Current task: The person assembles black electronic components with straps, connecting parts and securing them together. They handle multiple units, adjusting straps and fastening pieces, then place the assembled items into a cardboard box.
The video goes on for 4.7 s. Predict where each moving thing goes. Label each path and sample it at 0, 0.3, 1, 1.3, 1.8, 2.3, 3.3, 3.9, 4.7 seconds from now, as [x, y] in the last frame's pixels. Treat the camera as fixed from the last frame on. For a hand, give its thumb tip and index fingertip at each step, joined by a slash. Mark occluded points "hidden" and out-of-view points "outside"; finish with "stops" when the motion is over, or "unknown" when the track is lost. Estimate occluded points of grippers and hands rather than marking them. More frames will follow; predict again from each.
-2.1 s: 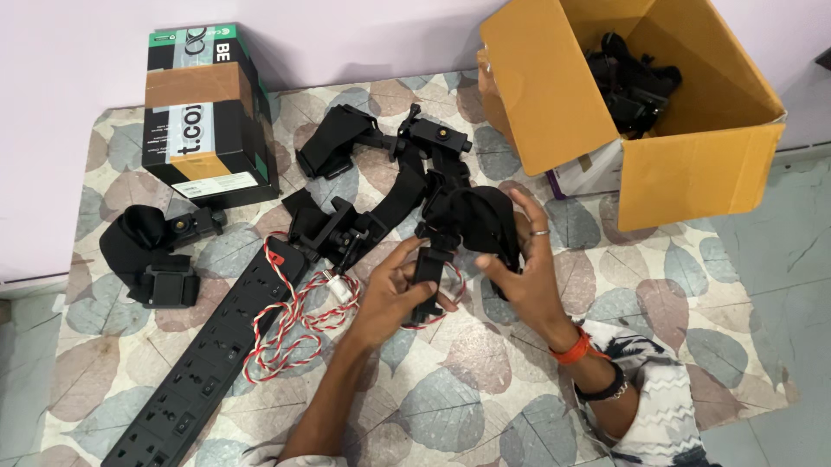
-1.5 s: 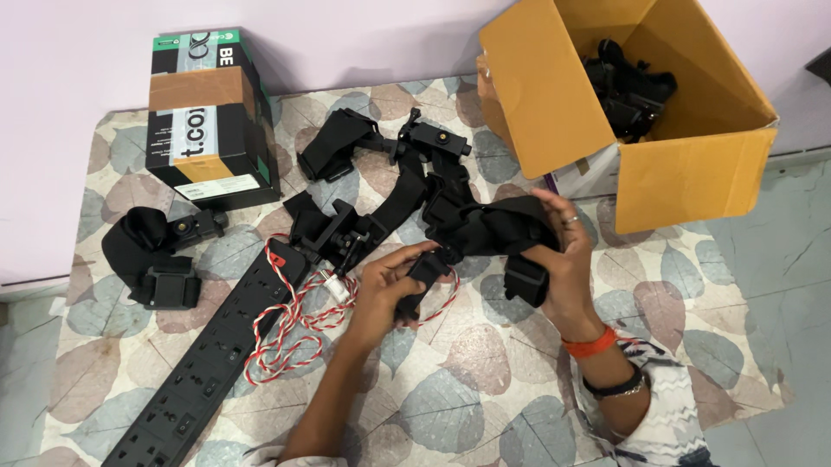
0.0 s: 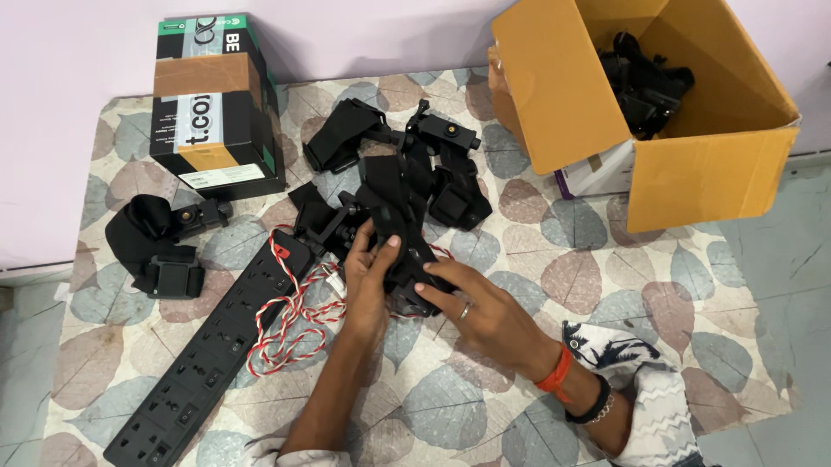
black head strap with phone clamp: [405, 240] [435, 257] [446, 246] [447, 250] [459, 260] [451, 248] [424, 275] [431, 280] [443, 276]
left hand: [394, 240]/[390, 216] [431, 259]/[418, 229] [426, 261]/[424, 227] [454, 293]/[431, 235] [463, 296]/[444, 238] [442, 278]/[384, 204] [417, 255]/[417, 241] [429, 259]/[425, 239] [455, 291]/[430, 231]
right hand: [452, 305]/[421, 286] [452, 294]/[448, 281] [457, 282]/[464, 262] [454, 279]/[482, 241] [462, 287]/[484, 233] [478, 269]/[473, 251] [456, 288]/[457, 267] [465, 285]/[470, 288] [475, 275]/[477, 289]

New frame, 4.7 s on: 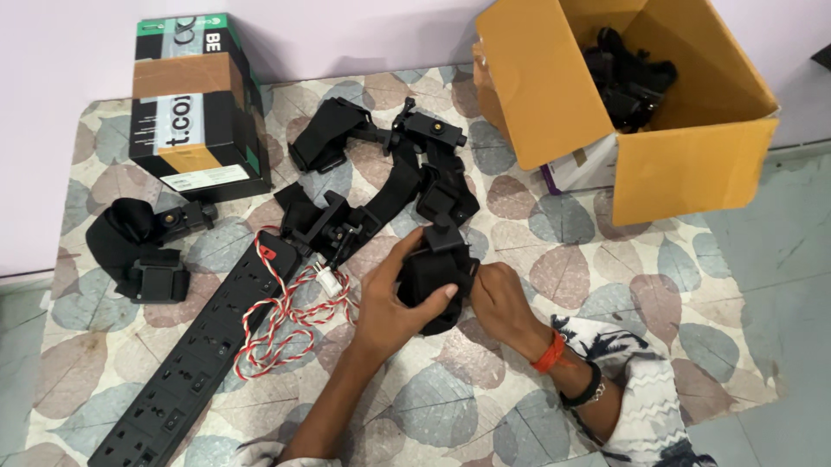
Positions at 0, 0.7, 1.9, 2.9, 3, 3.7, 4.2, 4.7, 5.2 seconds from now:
black head strap with phone clamp: [436, 275] [426, 273] [426, 270] [438, 277] [439, 267] [427, 262] [394, 253] [412, 266] [399, 256]
left hand: [449, 290]/[422, 230] [431, 257]/[419, 225] [436, 274]/[410, 223] [450, 304]/[421, 211] [443, 289]/[413, 207] [451, 288]/[401, 222] [416, 265]/[399, 234] [440, 283]/[410, 256] [425, 273]/[411, 248]
right hand: [469, 273]/[471, 286] [464, 278]/[468, 279] [459, 275]/[463, 294] [452, 280]/[459, 248] [464, 261]/[476, 240] [468, 260]/[481, 242] [482, 253]/[478, 228] [480, 248]/[472, 269] [479, 260]/[474, 263]

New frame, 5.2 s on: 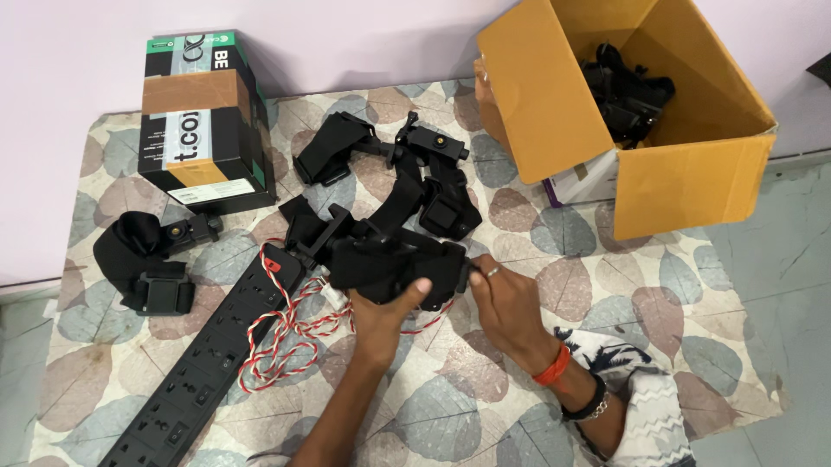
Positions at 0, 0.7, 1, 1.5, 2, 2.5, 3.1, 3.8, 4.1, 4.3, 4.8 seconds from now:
black head strap with phone clamp: [400, 269] [425, 273] [419, 268] [421, 255] [427, 244] [435, 246] [436, 234] [475, 199] [485, 150] [468, 141] [437, 163]
left hand: [426, 285]/[413, 261] [456, 300]/[424, 253] [445, 291]/[397, 242] [432, 282]/[390, 242] [423, 282]/[394, 233] [439, 288]/[399, 231] [442, 278]/[397, 225] [472, 234]/[434, 181] [488, 171]/[438, 121] [470, 167]/[403, 98] [416, 173]/[405, 146]
right hand: [479, 272]/[475, 275] [457, 286]/[451, 239] [455, 280]/[444, 246] [454, 282]/[455, 238] [466, 269]/[460, 233] [468, 266]/[456, 232] [469, 259]/[460, 225] [504, 216]/[498, 183] [514, 152]/[506, 124] [493, 146]/[491, 110] [443, 163]/[420, 124]

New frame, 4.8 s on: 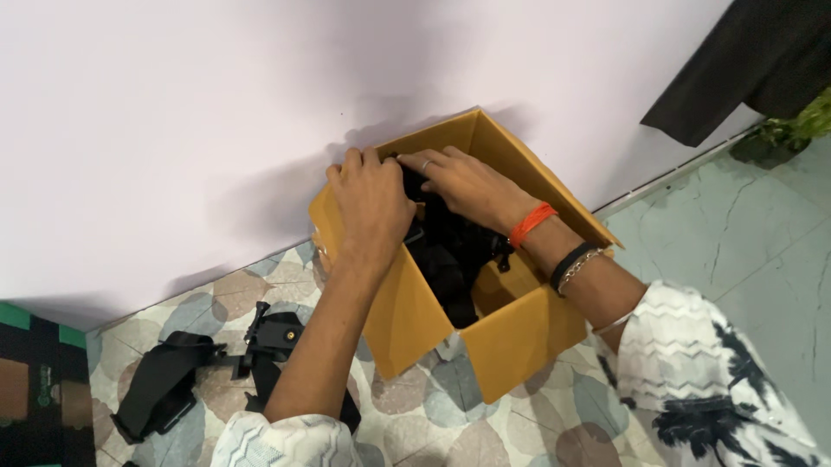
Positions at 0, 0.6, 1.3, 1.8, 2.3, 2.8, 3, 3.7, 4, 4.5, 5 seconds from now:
black head strap with phone clamp: [422, 192] [441, 196] hidden hidden hidden hidden hidden hidden hidden hidden hidden
black head strap with phone clamp: [279, 348] [279, 348] [279, 348] [279, 348] [424, 211] [411, 256] [402, 291] [400, 293] [397, 297] [392, 300] [417, 298]
left hand: [402, 202]/[391, 177] [417, 179]/[423, 180] [400, 254]/[399, 234] [385, 296]/[382, 278] [413, 287]/[409, 258] [385, 269]/[381, 242] [376, 261]/[372, 234] [400, 272]/[376, 246] [392, 278]/[374, 236] [337, 268]/[382, 257] [398, 282]/[396, 255]
right hand: [427, 191]/[404, 156] [460, 200]/[440, 185] [442, 193]/[450, 195] [406, 302]/[389, 281] [432, 273]/[427, 236] [407, 303]/[417, 268] [400, 347]/[399, 314] [419, 271]/[430, 243] [410, 286]/[416, 247] [429, 283]/[429, 242] [438, 269]/[424, 249]

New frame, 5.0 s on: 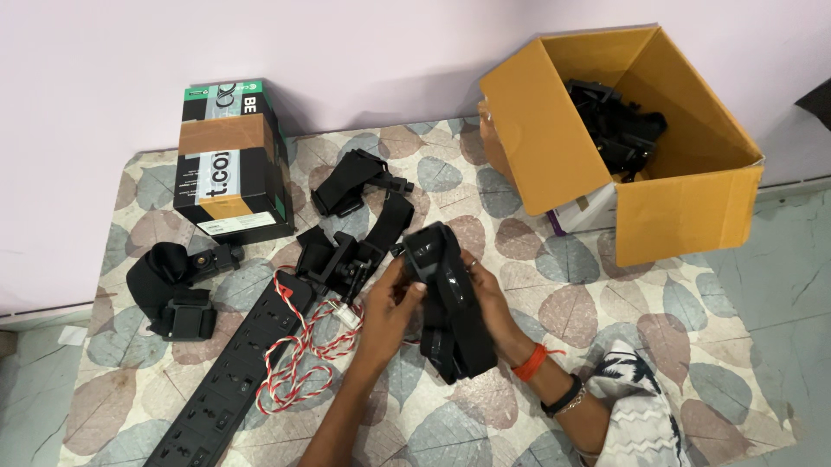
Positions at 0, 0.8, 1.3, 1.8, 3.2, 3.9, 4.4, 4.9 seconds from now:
black head strap with phone clamp: [447, 302] [419, 283] [432, 278] [449, 286] [447, 303] [425, 298] [420, 295] [425, 303]
left hand: [424, 285]/[423, 258] [404, 268]/[391, 246] [419, 276]/[416, 254] [440, 298]/[425, 244] [341, 266]/[382, 283] [405, 268]/[400, 243] [395, 269]/[390, 245] [411, 273]/[406, 251]
right hand: [463, 273]/[450, 252] [417, 318]/[431, 252] [434, 292]/[439, 254] [442, 290]/[456, 236] [472, 296]/[462, 301] [437, 311]/[425, 280] [457, 273]/[457, 247] [449, 286]/[443, 267]

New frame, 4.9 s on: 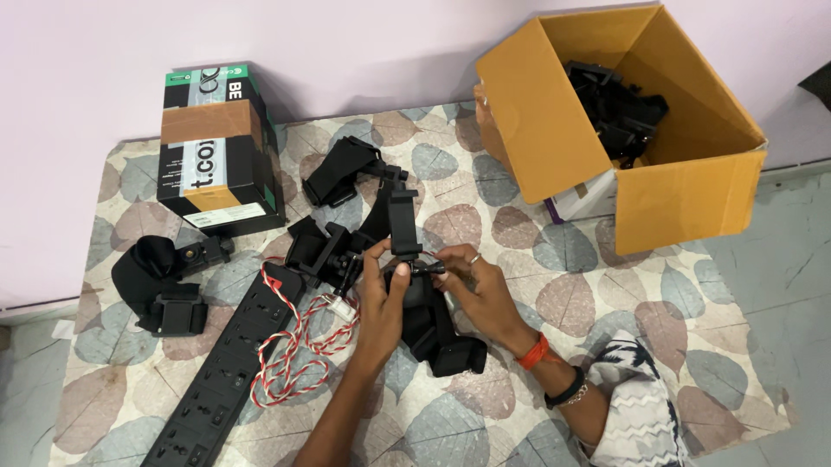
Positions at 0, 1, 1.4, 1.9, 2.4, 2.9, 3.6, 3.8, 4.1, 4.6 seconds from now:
black head strap with phone clamp: [419, 293] [426, 302] [440, 309] [444, 310] [442, 311] [441, 309] [435, 311] [439, 308] stops
left hand: [404, 263]/[399, 241] [417, 277]/[410, 265] [438, 291]/[420, 270] [442, 293]/[423, 269] [441, 289]/[423, 266] [439, 286]/[423, 263] [433, 279]/[425, 264] [447, 292]/[425, 264] [437, 277]/[429, 263] [442, 283]/[432, 264]
right hand: [443, 276]/[438, 257] [441, 285]/[447, 280] [461, 266]/[459, 294] [453, 275]/[453, 277] [457, 260]/[459, 290] [458, 259]/[458, 290] [453, 277]/[464, 285] [460, 259]/[457, 290] [458, 276]/[465, 285] [465, 260]/[467, 283]

